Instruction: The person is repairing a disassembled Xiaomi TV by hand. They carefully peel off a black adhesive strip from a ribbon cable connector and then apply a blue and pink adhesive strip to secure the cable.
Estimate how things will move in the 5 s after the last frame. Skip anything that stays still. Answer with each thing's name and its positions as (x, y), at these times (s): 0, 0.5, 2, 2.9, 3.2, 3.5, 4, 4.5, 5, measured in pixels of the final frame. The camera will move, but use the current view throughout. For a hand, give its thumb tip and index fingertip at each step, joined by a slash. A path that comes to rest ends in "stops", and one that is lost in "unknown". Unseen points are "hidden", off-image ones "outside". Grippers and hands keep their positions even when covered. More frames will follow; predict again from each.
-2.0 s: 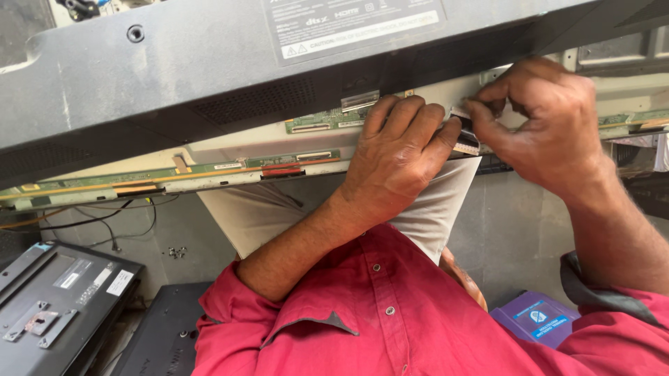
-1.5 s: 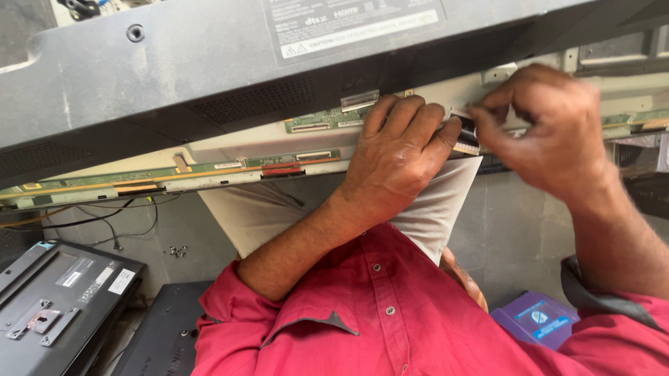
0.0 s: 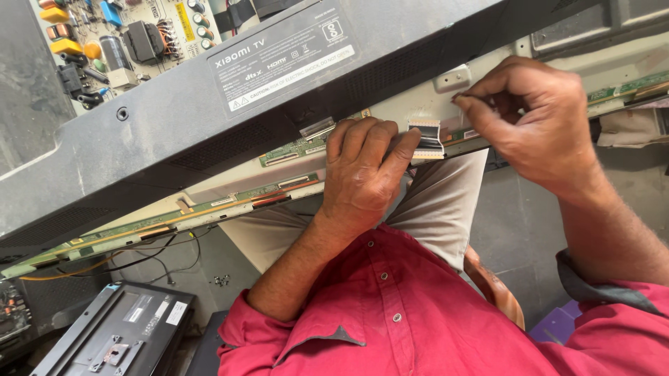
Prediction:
left hand: (400, 161)/(414, 133) (405, 156)/(417, 130) (413, 155)/(420, 130) stops
right hand: (461, 101)/(472, 101) (426, 121)/(437, 114) (434, 117)/(444, 111) (445, 119)/(454, 110) (443, 120)/(453, 112) (442, 114)/(455, 110) (445, 115)/(456, 110) (446, 116)/(458, 112) (445, 115)/(453, 105)

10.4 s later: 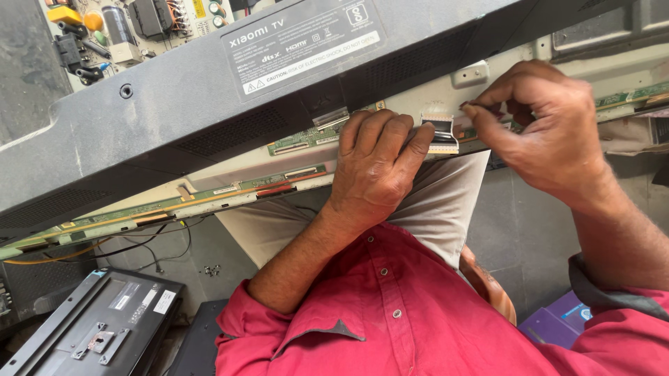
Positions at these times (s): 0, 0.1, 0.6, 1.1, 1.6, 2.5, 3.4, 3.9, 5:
right hand: (472, 110)/(484, 108) (460, 121)/(472, 111) (461, 116)/(476, 115) (450, 117)/(460, 109) (445, 115)/(455, 108) (445, 116)/(456, 110) (446, 115)/(457, 109) (504, 139)/(503, 136) (454, 113)/(462, 111)

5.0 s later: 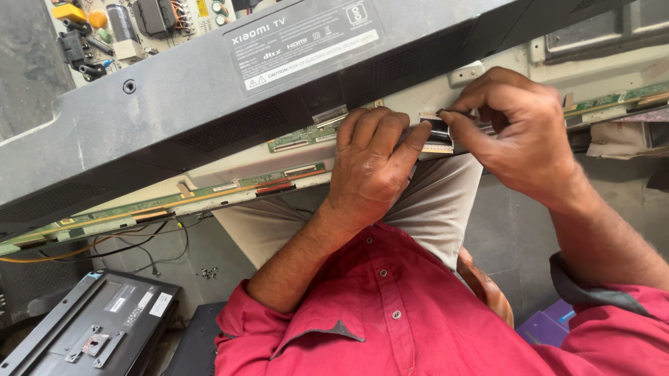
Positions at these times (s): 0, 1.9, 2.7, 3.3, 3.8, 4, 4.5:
flat ribbon cable, pink with blue ends and a black side: (437, 134) (364, 195) (356, 151) (357, 158) (348, 174) (338, 169) (363, 123)
left hand: (412, 151)/(425, 126) (366, 194)/(353, 204) (341, 176)/(351, 169) (339, 170)/(347, 177) (344, 184)/(346, 179) (344, 177)/(345, 169) (323, 153)/(309, 135)
right hand: (451, 115)/(459, 112) (511, 59)/(519, 30) (364, 162)/(363, 153) (381, 145)/(377, 145) (359, 175)/(364, 162) (364, 174)/(359, 160) (369, 133)/(383, 134)

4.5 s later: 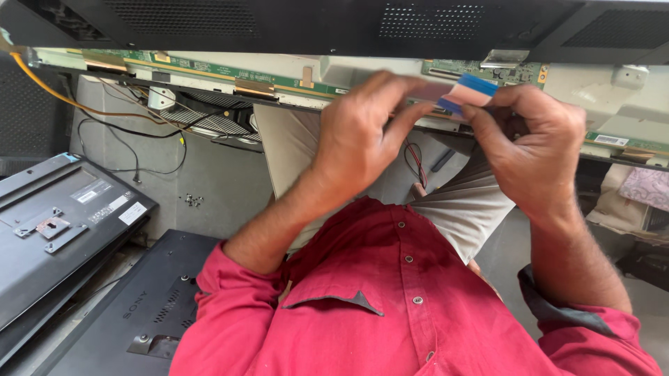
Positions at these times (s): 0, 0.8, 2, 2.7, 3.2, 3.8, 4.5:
flat ribbon cable, pink with blue ends and a black side: (467, 95) (454, 94) (458, 95) (459, 95) (455, 94) (445, 92) (442, 94)
left hand: (429, 106)/(425, 82) (418, 123)/(424, 105) (437, 100)/(436, 89) (435, 103)/(436, 89) (436, 100)/(432, 90) (426, 97)/(427, 88) (424, 95)/(425, 89)
right hand: (469, 107)/(481, 114) (459, 108)/(462, 100) (461, 107)/(458, 94) (467, 107)/(463, 98) (460, 104)/(465, 102) (452, 101)/(455, 99) (452, 104)/(456, 102)

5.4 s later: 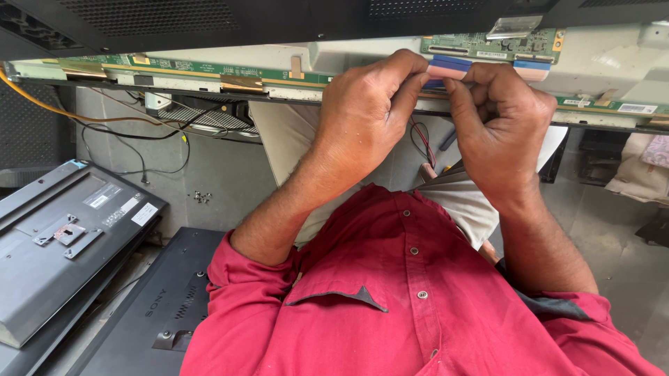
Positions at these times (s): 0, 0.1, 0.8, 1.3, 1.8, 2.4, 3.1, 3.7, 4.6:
flat ribbon cable, pink with blue ends and a black side: (446, 71) (446, 71) (444, 69) (444, 71) (451, 72) (465, 69) (467, 69) (478, 62) (472, 65)
left hand: (427, 75)/(423, 71) (426, 74)/(422, 68) (415, 76)/(408, 68) (411, 100)/(410, 80) (432, 79)/(436, 66) (442, 76)/(439, 62) (438, 81)/(443, 57) (451, 72)/(448, 57) (423, 97)/(423, 76)
right hand: (451, 79)/(449, 73) (455, 87)/(452, 73) (455, 83)/(467, 94) (449, 78)/(455, 81) (465, 82)/(470, 89) (472, 77)/(488, 90) (479, 75)/(489, 84) (486, 72)/(495, 77) (476, 76)/(483, 74)

